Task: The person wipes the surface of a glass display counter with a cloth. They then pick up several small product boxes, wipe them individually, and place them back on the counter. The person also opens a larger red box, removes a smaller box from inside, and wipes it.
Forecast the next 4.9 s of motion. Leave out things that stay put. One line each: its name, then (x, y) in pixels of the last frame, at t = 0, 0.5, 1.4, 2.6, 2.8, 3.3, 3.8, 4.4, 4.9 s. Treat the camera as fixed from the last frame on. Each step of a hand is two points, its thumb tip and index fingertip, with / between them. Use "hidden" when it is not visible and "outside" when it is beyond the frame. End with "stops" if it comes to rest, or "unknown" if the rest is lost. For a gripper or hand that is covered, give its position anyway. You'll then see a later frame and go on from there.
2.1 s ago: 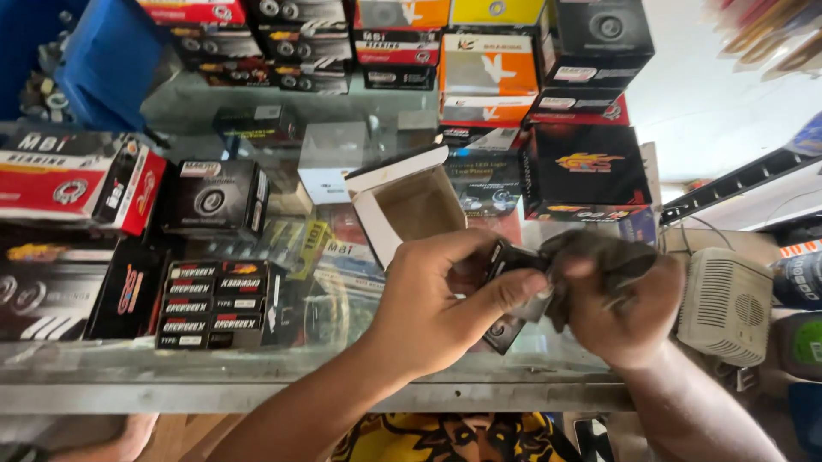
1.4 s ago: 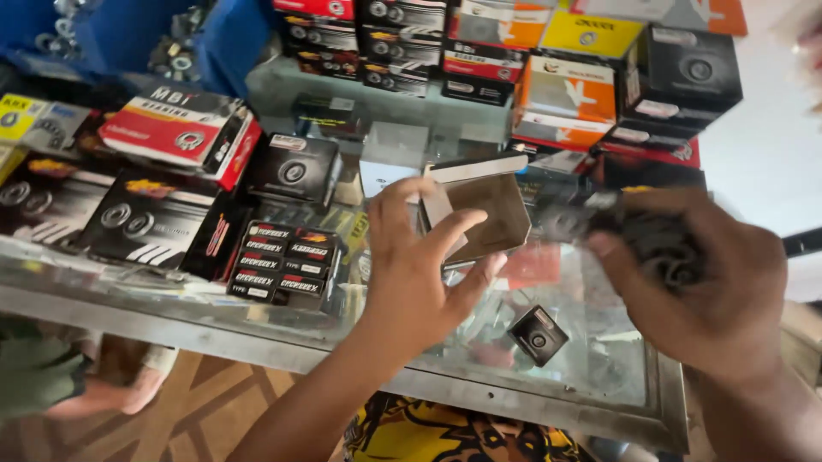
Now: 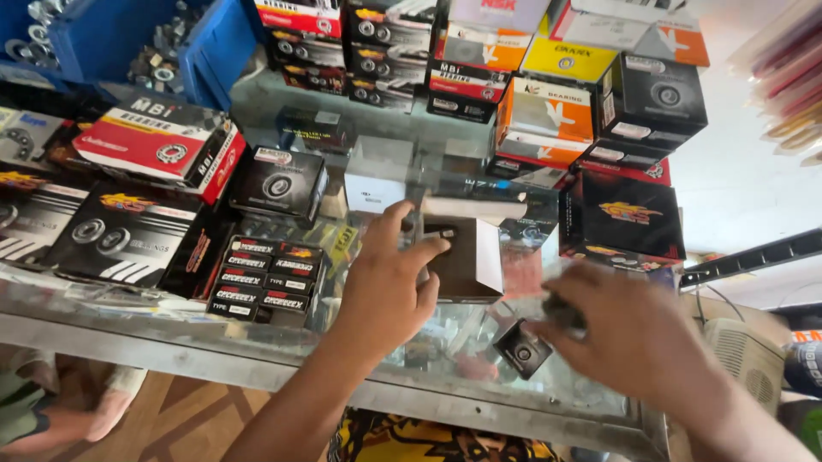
dark gray cloth: (565, 313) (557, 360) hidden (583, 293) (566, 307) (566, 311) (584, 329) (664, 297) (659, 342)
black Makoto bearing carton: (460, 254) (466, 272) (469, 262) (493, 285) (485, 286) (489, 288) (478, 297) (292, 173) (358, 153)
small black bearing box: (523, 349) (512, 360) (447, 275) hidden hidden hidden hidden hidden hidden
black flame-logo carton with red interior: (624, 218) (624, 218) (624, 218) (624, 218) (624, 218) (624, 218) (624, 218) (624, 218) (653, 236)
left hand: (427, 278)/(444, 244) (437, 283)/(448, 238) (432, 291)/(446, 236) (453, 326)/(461, 245) (457, 343)/(464, 257) (472, 323)/(466, 267) (460, 332)/(480, 269) (246, 196)/(278, 139) (372, 228)/(421, 163)
right hand: (528, 325)/(545, 298) (530, 375)/(523, 350) (456, 289)/(459, 240) (536, 300)/(542, 261) (525, 321)/(514, 290) (547, 325)/(516, 312) (550, 329)/(541, 297) (662, 253)/(688, 227) (598, 269)/(651, 229)

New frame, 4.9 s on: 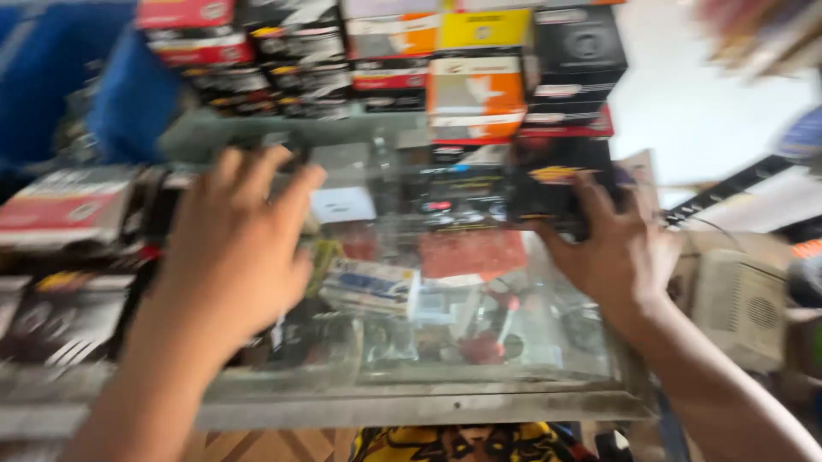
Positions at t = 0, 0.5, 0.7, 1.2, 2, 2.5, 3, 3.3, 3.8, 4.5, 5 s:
dark gray cloth: (611, 284) (608, 344) (621, 300) (538, 307) (547, 273) (536, 275) (591, 278) (594, 298) (599, 332) (599, 318) (582, 322)
black Makoto bearing carton: (272, 173) (206, 215) stops
black flame-logo carton with red interior: (565, 182) (514, 286) (510, 284) (499, 286) (505, 270) (505, 257) (531, 232) (551, 234) (533, 253) (520, 244) (484, 255)
left hand: (286, 248)/(313, 171) (485, 335)/(506, 217) (487, 342)/(499, 211) (492, 345)/(497, 221) (497, 333)/(480, 210) (475, 314)/(474, 211) (493, 281)/(486, 254) (501, 301)/(514, 282) (460, 218)/(451, 172) (504, 238)/(480, 246) (424, 239)/(418, 248)
right hand: (540, 225)/(581, 171) (574, 333)/(568, 309) (582, 296)/(577, 267) (524, 334)/(498, 238) (544, 308)/(512, 256) (538, 273)/(537, 261) (550, 279)/(571, 249) (571, 306)/(574, 276) (569, 319)/(573, 280) (570, 308)/(573, 252) (553, 324)/(552, 263)

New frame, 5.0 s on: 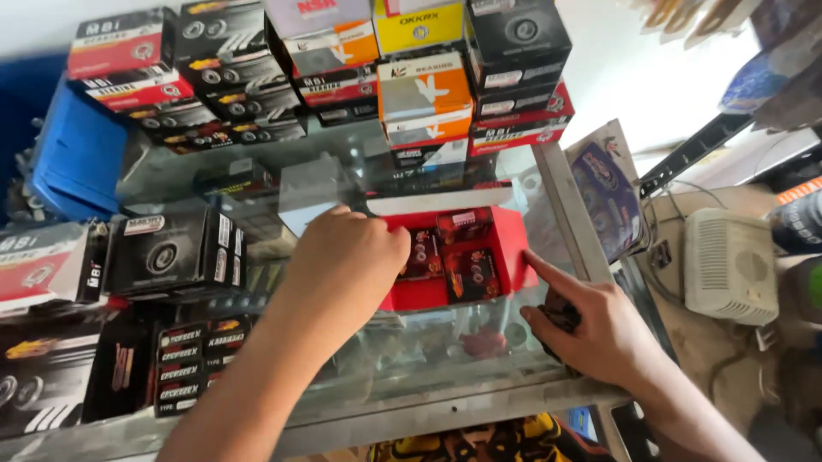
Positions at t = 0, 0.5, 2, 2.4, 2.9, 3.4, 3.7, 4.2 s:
dark gray cloth: (560, 312) (552, 315) (539, 318) (547, 332) hidden hidden hidden hidden
black flame-logo carton with red interior: (450, 257) (440, 252) (429, 231) (438, 235) (439, 242) (425, 270) (420, 274) (405, 284)
left hand: (386, 249)/(381, 259) (437, 275)/(444, 217) (430, 266)/(433, 218) (458, 272)/(460, 222) (448, 268)/(461, 235) (421, 294)/(428, 274) (407, 305)/(429, 276) (395, 300)/(410, 288)
right hand: (531, 316)/(524, 254) (526, 318)/(523, 249) (518, 318)/(512, 286) (517, 326)/(515, 295) (504, 300)/(495, 284) (523, 293)/(491, 247) (509, 307)/(483, 256) (510, 310)/(478, 265)

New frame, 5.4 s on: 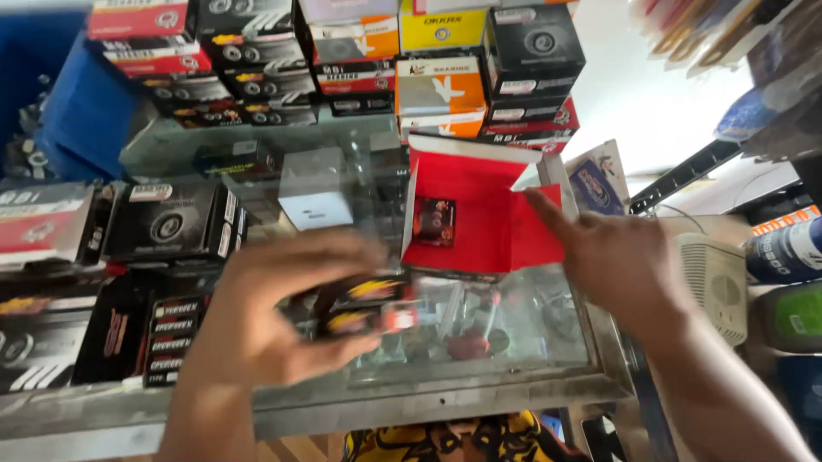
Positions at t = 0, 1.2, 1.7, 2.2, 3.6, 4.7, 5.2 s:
dark gray cloth: hidden hidden (467, 284) (365, 380) (485, 335) (522, 314) (559, 323)
black flame-logo carton with red interior: (465, 218) (488, 192) (447, 222) stops
small black flame-print box: (435, 222) hidden (478, 209) (416, 373) (500, 361) hidden hidden
small black flame-print box: (366, 318) (356, 290) (353, 295) (349, 299) (367, 293) (501, 347) (484, 345)
small black flame-print box: (363, 290) (332, 267) stops
left hand: (368, 350)/(368, 269) (364, 317)/(359, 303) (357, 288)/(407, 265) (400, 344)/(396, 287) (345, 320)/(365, 270) (470, 377)/(473, 334) (481, 374)/(448, 318)
right hand: (577, 226)/(542, 190) (453, 236)/(459, 192) (494, 267)/(510, 185) (431, 369)/(417, 310) (527, 352)/(505, 315) (547, 303)/(520, 284) (545, 325)/(542, 292)

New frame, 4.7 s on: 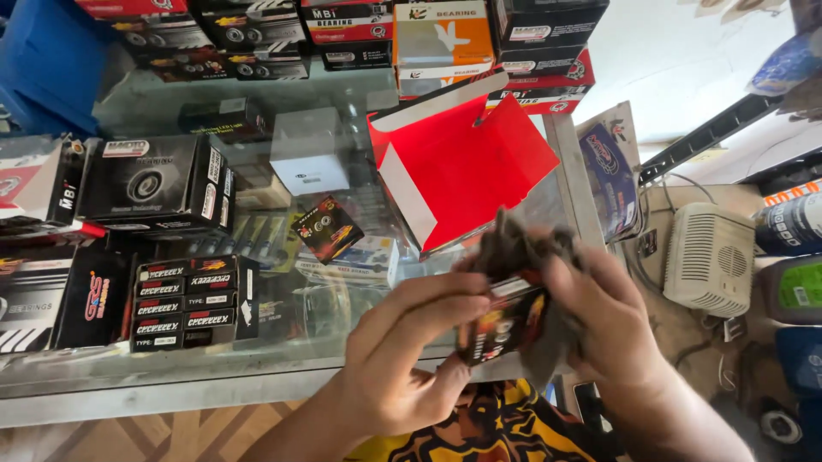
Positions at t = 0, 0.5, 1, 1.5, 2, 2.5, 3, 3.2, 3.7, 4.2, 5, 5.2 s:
dark gray cloth: (539, 282) (588, 292) (577, 281) (558, 264) (495, 281) (629, 316) (674, 229) (528, 219) stops
black flame-logo carton with red interior: (460, 169) (460, 169) (460, 169) (460, 169) (460, 169) (460, 169) (460, 169) (460, 169) (460, 169) (442, 192) (418, 173) (419, 179)
small black flame-print box: (502, 320) (485, 317) (525, 319) (503, 325) (503, 325) (503, 325) (503, 325) (503, 325) (503, 325) (503, 325) (493, 302) (492, 302)
small black flame-print box: (326, 230) (326, 230) (326, 230) (329, 243) (490, 313) (504, 296) (542, 305) (529, 258) (527, 172) (467, 174) (392, 177) (392, 177)
left hand: (467, 351)/(474, 305) (479, 347)/(446, 287) (371, 263)/(347, 216) (348, 265)/(312, 210) (466, 328)/(464, 299) (518, 350)/(459, 276) (565, 334)/(548, 319) (563, 299)/(519, 258) (474, 214)/(459, 171) (387, 238)/(396, 149) (374, 231)/(375, 141) (377, 227)/(373, 142)
right hand: (553, 276)/(524, 255) (550, 299)/(548, 263) (536, 304)/(514, 279) (512, 278)/(506, 258) (456, 338)/(438, 255) (567, 328)/(627, 299) (613, 251)/(650, 210) (575, 309)/(582, 201) (540, 203)/(566, 156) (419, 198)/(399, 183) (520, 323)/(469, 263) (523, 322)/(467, 271)

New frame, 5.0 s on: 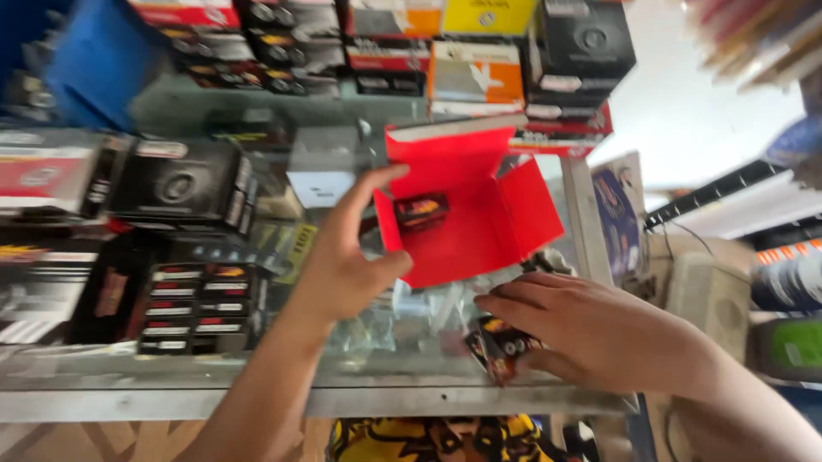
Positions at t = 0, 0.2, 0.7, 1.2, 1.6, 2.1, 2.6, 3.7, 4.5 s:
black flame-logo carton with red interior: (456, 218) (455, 224) (441, 223) (437, 220) (431, 223) (435, 225) (444, 220) (441, 228) (443, 230)
small black flame-print box: (477, 349) (477, 349) (477, 349) (497, 365) (473, 313) (451, 278) (425, 237) hidden hidden
small black flame-print box: (507, 346) (504, 344) (513, 340) (510, 353) (464, 296) (442, 257) (420, 219) hidden hidden
left hand: (395, 264)/(405, 175) (398, 259)/(403, 176) (395, 258)/(396, 171) (393, 255)/(392, 167) (393, 257)/(389, 167) (395, 260)/(397, 166) (397, 219)/(406, 178) (403, 252)/(373, 234) (437, 289)/(417, 249)
right hand: (530, 368)/(483, 302) (531, 366)/(479, 309) (524, 372)/(483, 309) (529, 380)/(481, 319) (488, 338)/(481, 293) (434, 251)/(419, 222) (492, 224)/(500, 201) (494, 245)/(498, 223) (489, 278)/(464, 250)

